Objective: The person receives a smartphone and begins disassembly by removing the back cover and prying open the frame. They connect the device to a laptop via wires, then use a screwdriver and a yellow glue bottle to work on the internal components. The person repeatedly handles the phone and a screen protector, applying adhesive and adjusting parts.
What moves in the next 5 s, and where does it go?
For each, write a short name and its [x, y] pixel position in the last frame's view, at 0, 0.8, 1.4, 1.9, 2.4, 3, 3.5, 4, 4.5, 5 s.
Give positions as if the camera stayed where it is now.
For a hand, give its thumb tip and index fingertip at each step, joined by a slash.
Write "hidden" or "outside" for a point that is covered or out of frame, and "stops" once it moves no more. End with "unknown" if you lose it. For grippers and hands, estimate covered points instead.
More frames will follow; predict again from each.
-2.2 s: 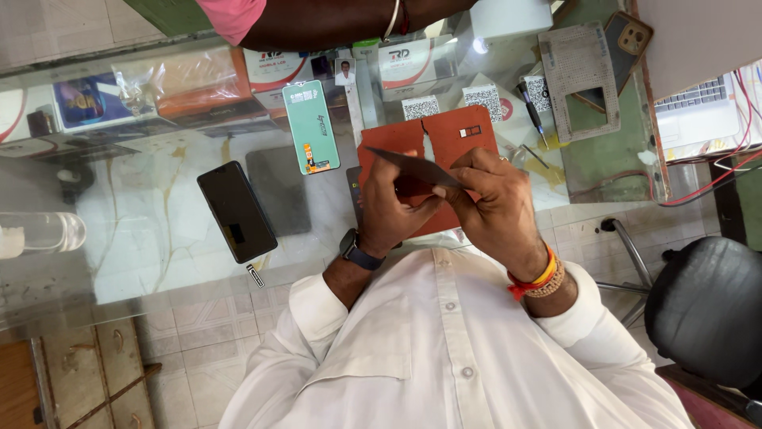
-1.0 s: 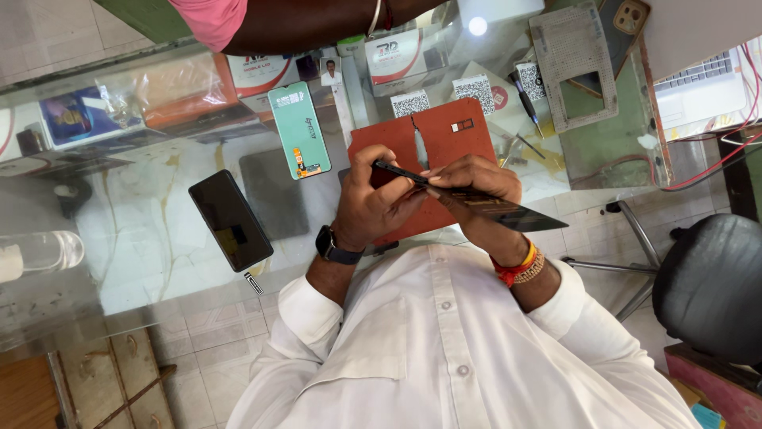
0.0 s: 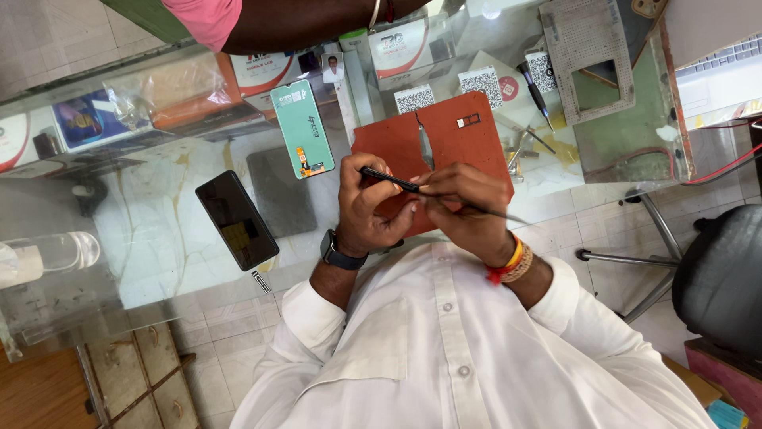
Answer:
dark glossy smartphone with rear cameras: [405, 186] [402, 186] [408, 163] [390, 170] [372, 176] [375, 161] [400, 165] [398, 159] [396, 159] [395, 166]
thin black screen protector sheet: [479, 207] [480, 233] [490, 199] [534, 122] [471, 122] stops
yellow glue bottle with needle tip: hidden hidden hidden hidden hidden hidden hidden [590, 216] [517, 232] [438, 186]
left hand: [412, 199]/[394, 185] [412, 195]/[393, 183] [404, 185]/[399, 156] [421, 179]/[391, 166] [344, 145]/[319, 147] [320, 127]/[320, 128] [354, 136]/[347, 143] [364, 115]/[351, 123] [372, 107]/[357, 106] [375, 121]/[357, 121]
right hand: [425, 200]/[424, 191] [419, 201]/[424, 192] [426, 180]/[433, 175] [473, 157]/[488, 142] [576, 180]/[585, 186] [574, 135]/[609, 122] [570, 89]/[602, 73] [585, 203]/[607, 198] [499, 237]/[531, 211] [421, 188]/[441, 164]

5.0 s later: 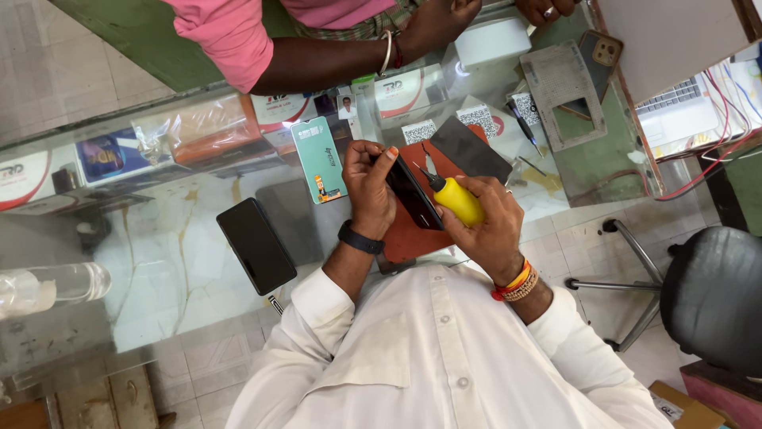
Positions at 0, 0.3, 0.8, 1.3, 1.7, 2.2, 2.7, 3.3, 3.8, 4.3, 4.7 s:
yellow glue bottle with needle tip: [457, 201] [456, 204] [456, 203] [465, 197] [465, 196] [467, 200] [474, 213] [480, 231] [484, 240] stops
left hand: [392, 151]/[376, 151] [393, 154]/[377, 154] [394, 155]/[378, 155] [399, 151]/[380, 154] [400, 150]/[382, 153] [401, 149]/[382, 152] [401, 150]/[382, 154] [402, 150]/[378, 152] [393, 146]/[371, 150] [386, 141]/[367, 148] [370, 141]/[354, 155]
right hand: [441, 205]/[459, 181] [441, 210]/[457, 184] [444, 208]/[457, 185] [451, 200]/[456, 184] [457, 200]/[453, 186] [458, 205]/[453, 190] [468, 220]/[458, 205] [477, 236]/[465, 224] [480, 245]/[469, 232] stops

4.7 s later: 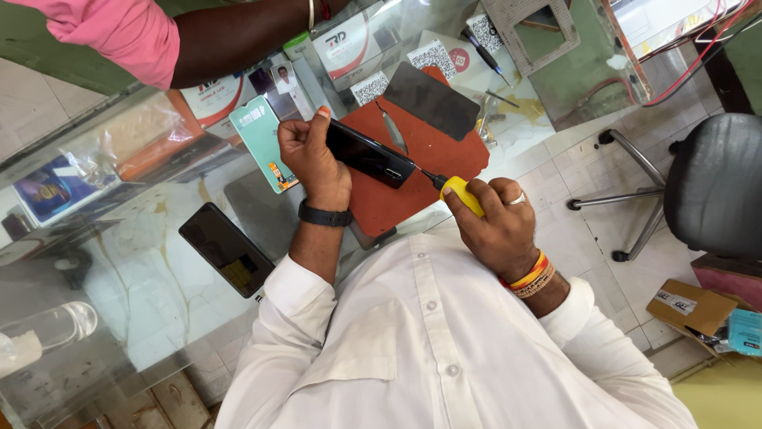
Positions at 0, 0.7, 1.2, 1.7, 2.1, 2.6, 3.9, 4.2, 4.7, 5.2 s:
dark glossy smartphone with rear cameras: [363, 153] [361, 145] [374, 149] [384, 156] [386, 157] [385, 158] [356, 163] [366, 163] [395, 158] [380, 173]
yellow glue bottle with needle tip: [462, 195] [466, 193] [451, 174] [443, 164] [445, 165] [447, 168] [420, 165] [433, 154] [440, 151] [465, 172]
left hand: [318, 110]/[306, 129] [319, 103]/[306, 120] [330, 116]/[328, 124] [352, 125]/[347, 134] [367, 126]/[348, 132] [372, 128]/[347, 132] [309, 138]/[299, 156] [323, 140]/[311, 149] [395, 176]/[392, 144] [396, 189]/[378, 145]
right hand: [456, 198]/[445, 187] [452, 196]/[460, 182] [440, 177]/[443, 153] [433, 172]/[429, 146] [433, 171]/[429, 147] [434, 178]/[429, 155] [411, 167]/[414, 141] [421, 156]/[427, 129] [430, 154]/[437, 125] [443, 182]/[451, 146]

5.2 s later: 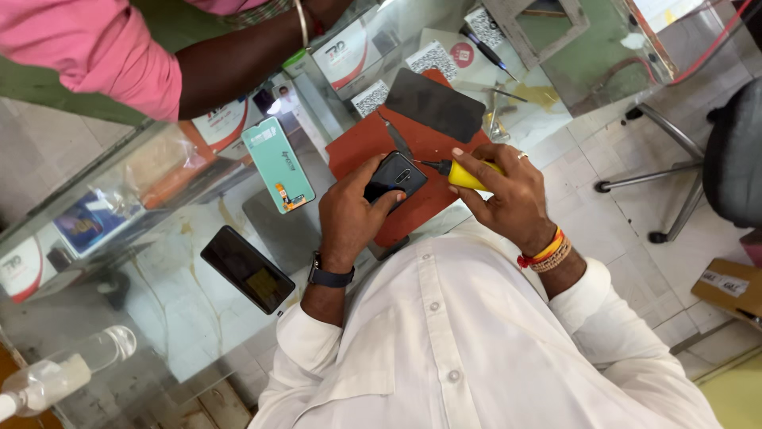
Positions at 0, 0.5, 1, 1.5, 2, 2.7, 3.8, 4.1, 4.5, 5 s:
right hand: [452, 186]/[455, 150] [447, 177]/[444, 144] [445, 178]/[442, 147] [444, 180]/[441, 150] [450, 180]/[438, 151] [454, 183]/[436, 156] [454, 179]/[439, 149] [456, 180]/[439, 154] [459, 185]/[444, 160] [461, 190]/[449, 165]

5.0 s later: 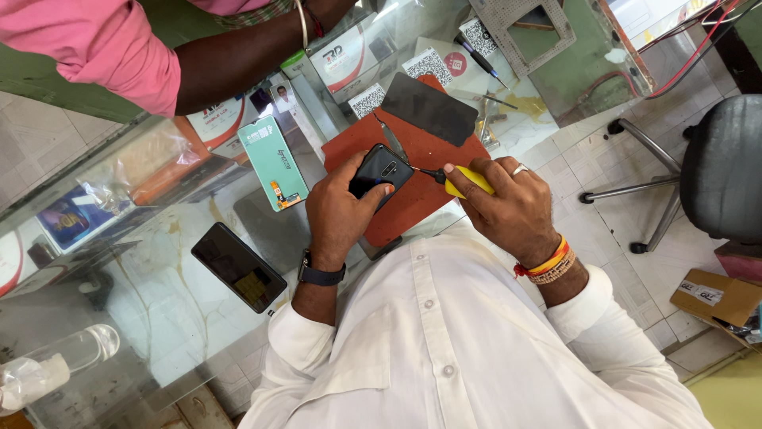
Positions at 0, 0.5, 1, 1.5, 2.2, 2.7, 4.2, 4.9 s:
dark glossy smartphone with rear cameras: [375, 181] [379, 172] [404, 158] [409, 162] [409, 162] [407, 158] [403, 162] [392, 156]
yellow glue bottle with needle tip: [467, 182] [480, 174] [483, 158] [459, 150] [457, 146] [457, 147] [469, 188] [474, 201]
left hand: [392, 189]/[366, 153] [398, 170]/[373, 139] [402, 139]/[403, 131] [401, 141]/[405, 131] [404, 141]/[405, 132] [405, 139]/[401, 129] [399, 144]/[394, 138] [385, 139]/[378, 129]
right hand: [455, 192]/[445, 167] [465, 183]/[460, 154] [468, 164]/[468, 131] [447, 154]/[442, 121] [445, 151]/[439, 120] [449, 151]/[439, 125] [463, 194]/[453, 169] [471, 203]/[458, 181]

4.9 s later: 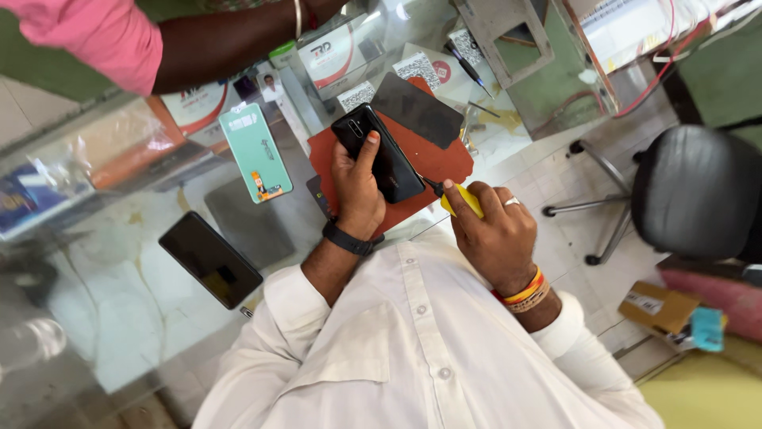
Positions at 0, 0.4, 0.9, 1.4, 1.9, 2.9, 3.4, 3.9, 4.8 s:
dark glossy smartphone with rear cameras: [379, 154] [371, 147] [368, 143] [379, 133] [382, 139] stops
yellow glue bottle with needle tip: [461, 201] [461, 202] [464, 202] [472, 187] [475, 186] [468, 194] [459, 204] [452, 210] [465, 195]
left hand: [372, 136]/[366, 126] [362, 130]/[356, 122] [354, 128]/[354, 123] [362, 134]/[358, 119] stops
right hand: [457, 203]/[447, 179] [457, 202]/[444, 180] [458, 203]/[448, 179] [460, 187]/[461, 157] [462, 185]/[466, 154] [456, 194]/[456, 167] [448, 202]/[445, 177] [441, 209]/[433, 186] [454, 196]/[449, 171]

